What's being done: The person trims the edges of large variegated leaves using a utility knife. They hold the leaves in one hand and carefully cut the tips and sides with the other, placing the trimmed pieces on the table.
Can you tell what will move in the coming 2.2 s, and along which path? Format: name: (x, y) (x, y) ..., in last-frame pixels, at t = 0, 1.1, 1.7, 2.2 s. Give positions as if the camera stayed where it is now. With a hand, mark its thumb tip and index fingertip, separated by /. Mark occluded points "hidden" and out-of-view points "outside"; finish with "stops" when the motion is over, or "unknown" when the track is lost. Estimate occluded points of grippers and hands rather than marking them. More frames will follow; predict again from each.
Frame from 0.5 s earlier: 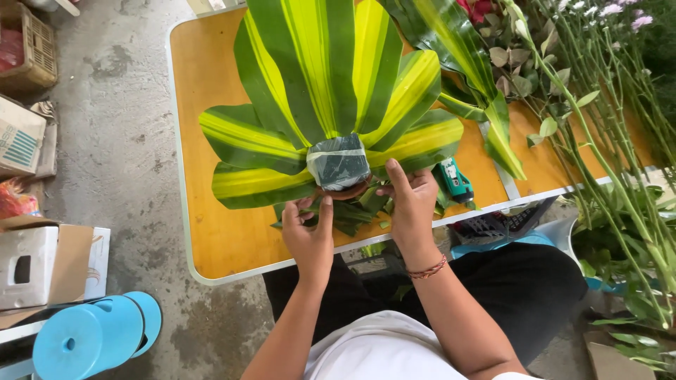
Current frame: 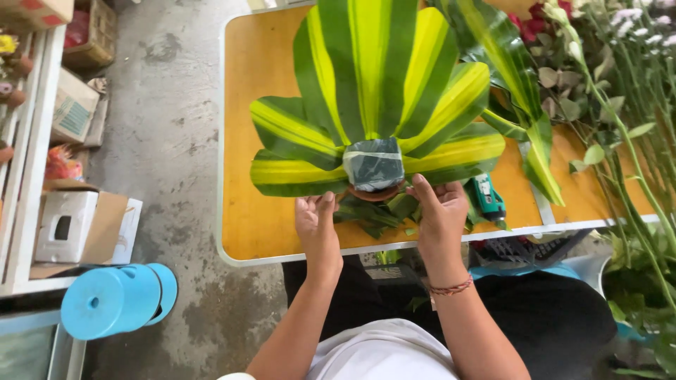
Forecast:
left hand: (330, 196)/(319, 190) (334, 180)/(326, 178) (339, 190)/(323, 185) (355, 194)/(337, 182)
right hand: (417, 175)/(430, 173) (392, 189)/(398, 192) (428, 168)/(443, 155) (430, 156)/(445, 144)

